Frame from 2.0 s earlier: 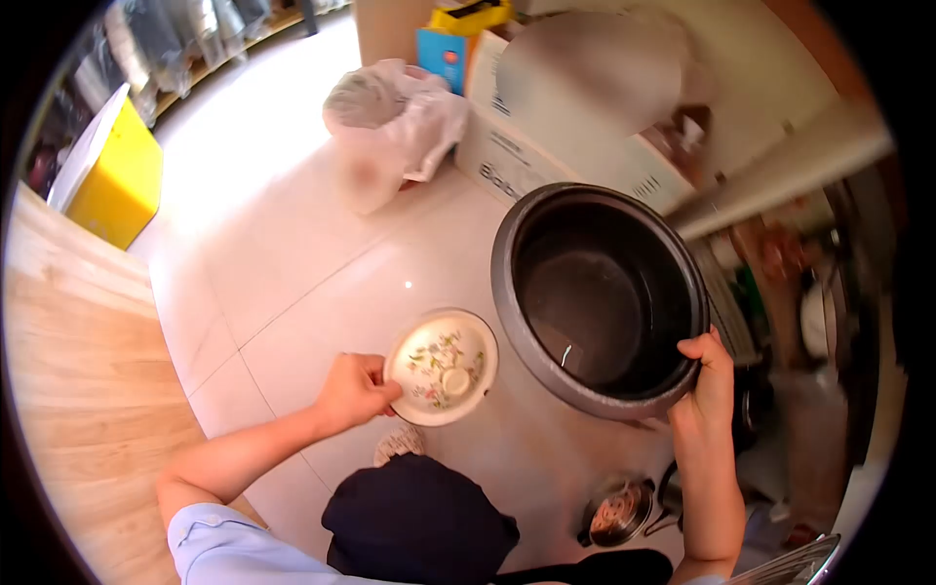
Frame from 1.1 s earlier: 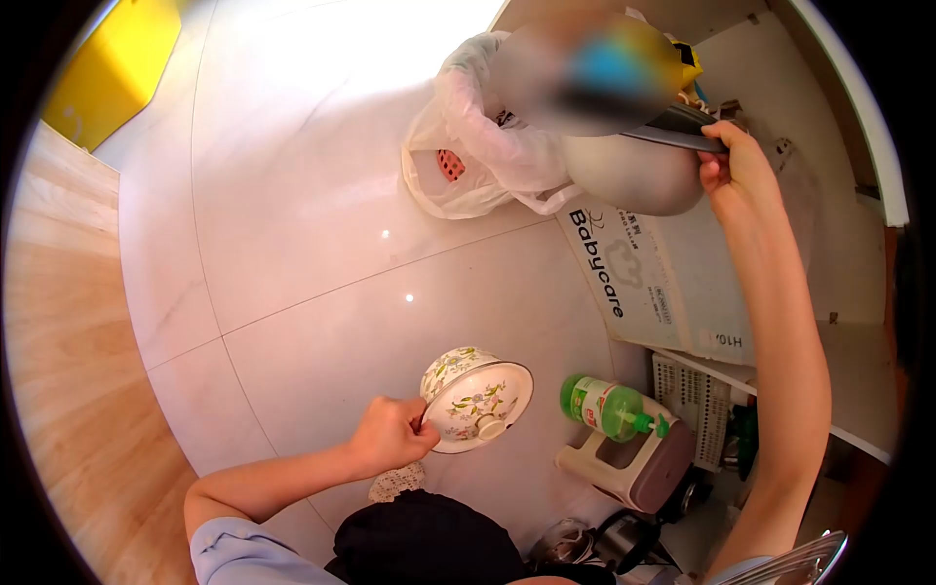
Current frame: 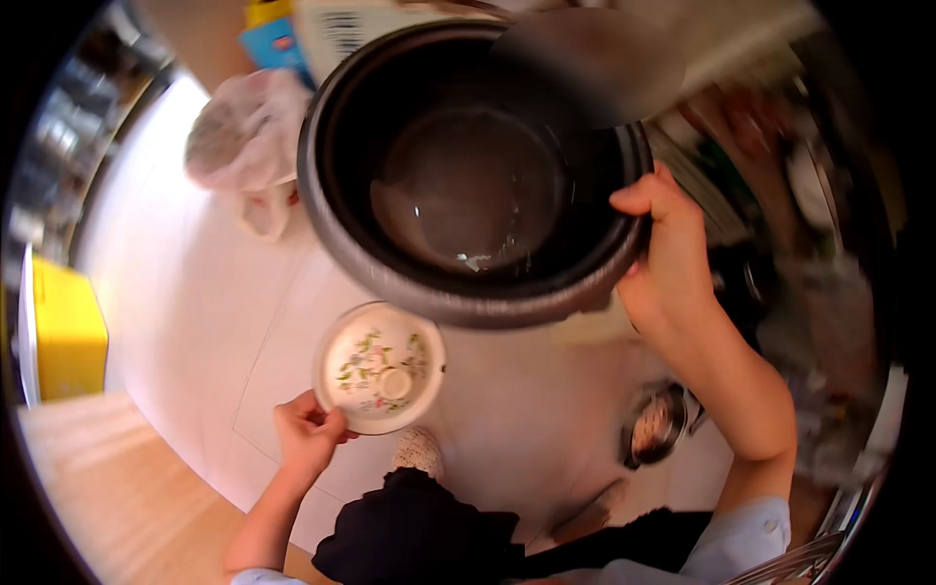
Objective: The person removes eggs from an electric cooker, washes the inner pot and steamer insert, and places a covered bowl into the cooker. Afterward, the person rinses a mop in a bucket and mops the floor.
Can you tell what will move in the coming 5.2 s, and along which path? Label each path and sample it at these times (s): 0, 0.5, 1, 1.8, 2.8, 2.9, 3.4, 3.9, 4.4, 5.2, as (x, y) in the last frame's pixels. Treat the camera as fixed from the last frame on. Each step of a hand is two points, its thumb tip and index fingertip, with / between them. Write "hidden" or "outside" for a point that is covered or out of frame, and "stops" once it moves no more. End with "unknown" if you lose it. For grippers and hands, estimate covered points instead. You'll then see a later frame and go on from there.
dark inner cooker pot: (474, 173) (698, 431) (747, 367) (708, 374) (721, 319) (721, 319) (721, 319) (721, 319) hidden hidden
floral enamel bowl with lid: (380, 369) (517, 425) (741, 367) (730, 341) (720, 336) (720, 336) (720, 336) (720, 336) hidden hidden
perforated steel steamer insert: (654, 426) (654, 426) (654, 426) (654, 426) (654, 426) (654, 426) (642, 407) (649, 406) (671, 412) (643, 359)
clear plastic bag: hidden hidden hidden (634, 386) (634, 386) (634, 386) (606, 380) (607, 387) (614, 377) (559, 407)
round shiny cooker lid: hidden hidden (753, 248) (753, 248) (753, 248) (753, 248) (753, 248) (753, 248) (753, 248) (736, 236)
left hand: (340, 407)/(346, 410) (481, 471)/(475, 457) (748, 398)/(741, 393) (738, 356)/(731, 352) (721, 356)/(710, 358) (715, 361)/(703, 362) (607, 384)/(609, 371) (624, 380)/(612, 364) (628, 397)/(615, 361) (585, 392)/(574, 356)
right hand: (624, 196)/(638, 181) (727, 454)/(735, 446) (755, 400)/(757, 400) (740, 382)/(731, 386) (698, 410)/(693, 413) (679, 413)/(677, 416) (641, 420)/(648, 413) (653, 421)/(658, 410) (699, 377)/(697, 368) (749, 218)/(761, 208)

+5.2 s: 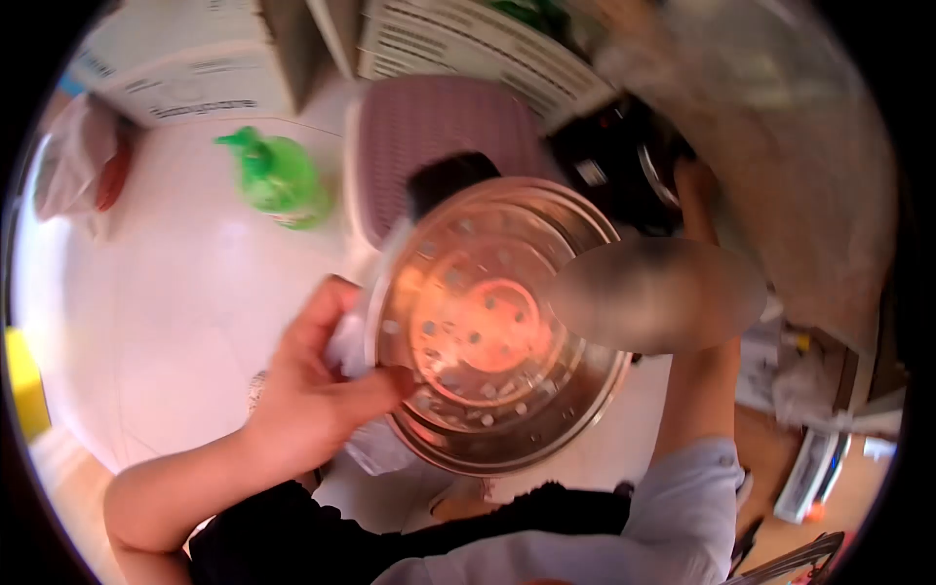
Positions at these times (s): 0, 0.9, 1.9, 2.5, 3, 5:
perforated steel steamer insert: (500, 325) (546, 385) (583, 344) (688, 227) (680, 223) hidden
clear plastic bag: (366, 409) (432, 435) (459, 389) (448, 379) (423, 390) hidden
round shiny cooker lid: (667, 175) hidden hidden (658, 318) stops
left hand: (411, 384)/(386, 322) (466, 416)/(456, 369) (451, 392)/(436, 365) (422, 383)/(409, 364) (413, 383)/(402, 361) (56, 157)/(53, 165)
right hand: (684, 153)/(699, 143) (675, 304)/(686, 288) (644, 365)/(639, 334) (701, 268)/(693, 269) (702, 255)/(699, 252) (399, 426)/(398, 386)

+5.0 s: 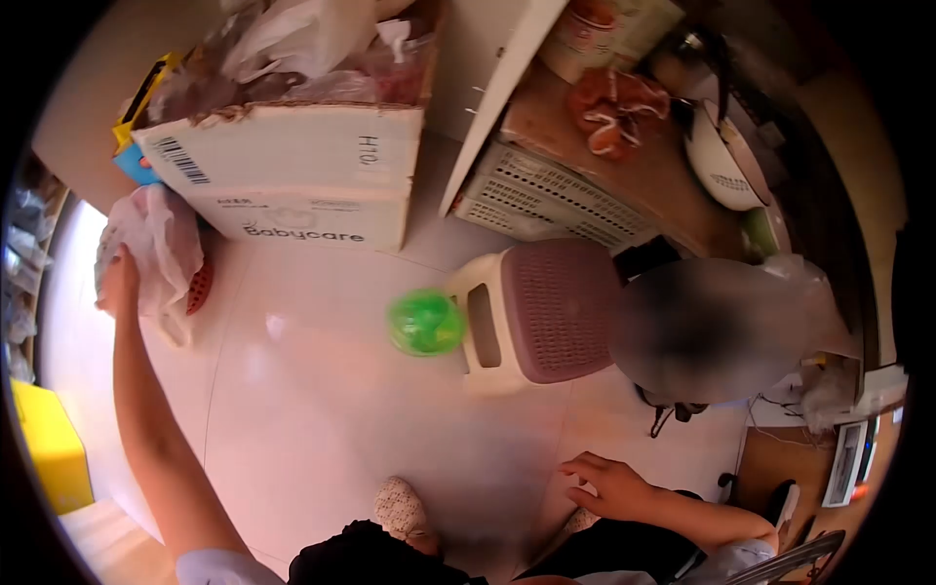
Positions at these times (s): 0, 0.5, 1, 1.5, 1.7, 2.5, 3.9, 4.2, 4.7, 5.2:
left hand: (125, 247)/(119, 252) (452, 427)/(440, 440) (535, 448)/(517, 451) (507, 478)/(511, 459) (513, 486)/(526, 455) unknown
right hand: (571, 494)/(564, 470) (600, 532)/(593, 514) (607, 539)/(594, 523) (536, 557)/(536, 544) (548, 569)/(550, 558) unknown

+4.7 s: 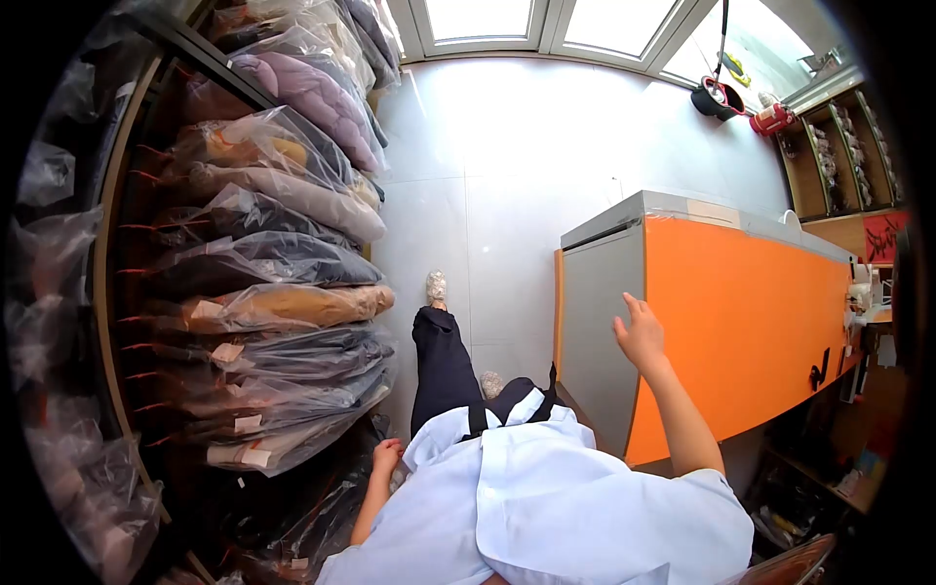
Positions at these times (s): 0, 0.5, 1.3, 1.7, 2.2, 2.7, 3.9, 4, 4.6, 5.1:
spin mop with black and red handle: (721, 51) (721, 51) (721, 51) (721, 51) (710, 46) (735, 30) (664, 70) (669, 75) (670, 98) (648, 64)
left hand: (400, 445)/(400, 440) (392, 162)/(395, 161) (591, 1)/(592, 4) outside (727, 12)/(728, 12) (762, 1)/(765, 3) (704, 16)/(687, 15) (710, 20)/(696, 21) (696, 35)/(682, 37) (684, 1)/(678, 3)
right hand: (619, 323)/(627, 301) (610, 245)/(632, 228) (683, 65)/(690, 68) (719, 63)/(724, 69) (758, 90)/(759, 92) (756, 40)/(742, 38) (675, 47)/(676, 48) (680, 52)/(680, 53) (672, 73)/(672, 75) (653, 46)/(653, 51)

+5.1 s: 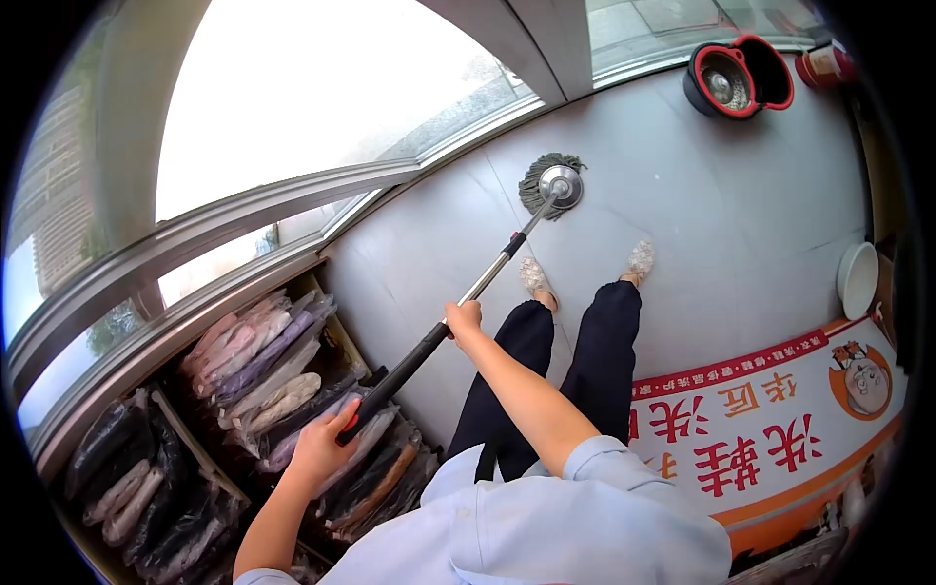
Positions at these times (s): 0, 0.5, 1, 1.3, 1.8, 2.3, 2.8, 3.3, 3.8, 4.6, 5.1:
spin mop with black and red handle: (487, 278) (749, 225) (717, 307) (746, 311) (754, 301) (767, 340) (691, 321) (443, 306) (543, 253) (319, 353) (367, 359)
left hand: (354, 443)/(359, 400) (678, 317)/(704, 274) (618, 407)/(637, 363) (694, 387)/(710, 348) (689, 375)/(697, 336) (736, 381)/(744, 350) (598, 371)/(616, 336) (339, 438)/(337, 409) (438, 390)/(435, 358) (301, 440)/(298, 425) (314, 456)/(316, 436)
right hand: (453, 304)/(460, 309) (738, 231)/(744, 238) (683, 318)/(701, 329) (732, 314)/(743, 324) (739, 309)/(752, 320) (757, 337)/(764, 350) (670, 317)/(691, 331) (396, 344)/(431, 331) (511, 278)/(546, 262) (312, 376)/(322, 355) (347, 385)/(365, 368)

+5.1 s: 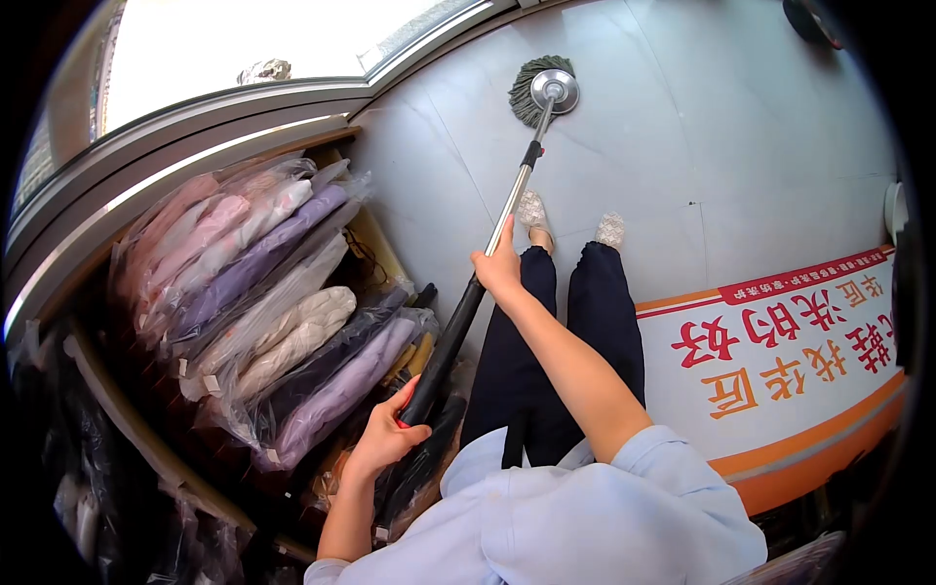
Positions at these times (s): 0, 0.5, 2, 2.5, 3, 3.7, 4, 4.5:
spin mop with black and red handle: (512, 205) (646, 214) (587, 328) (533, 344) (784, 335) hidden hidden hidden
left hand: (429, 432)/(423, 378) (548, 382)/(548, 332) (450, 442)/(461, 411) (418, 500)/(422, 472) (706, 430)/(715, 389) unknown
right hand: (480, 254)/(519, 215) (616, 225)/(651, 206) (539, 331)/(580, 323) (467, 372)/(510, 350) (740, 317)/(744, 320) (885, 251)/(881, 247) unknown

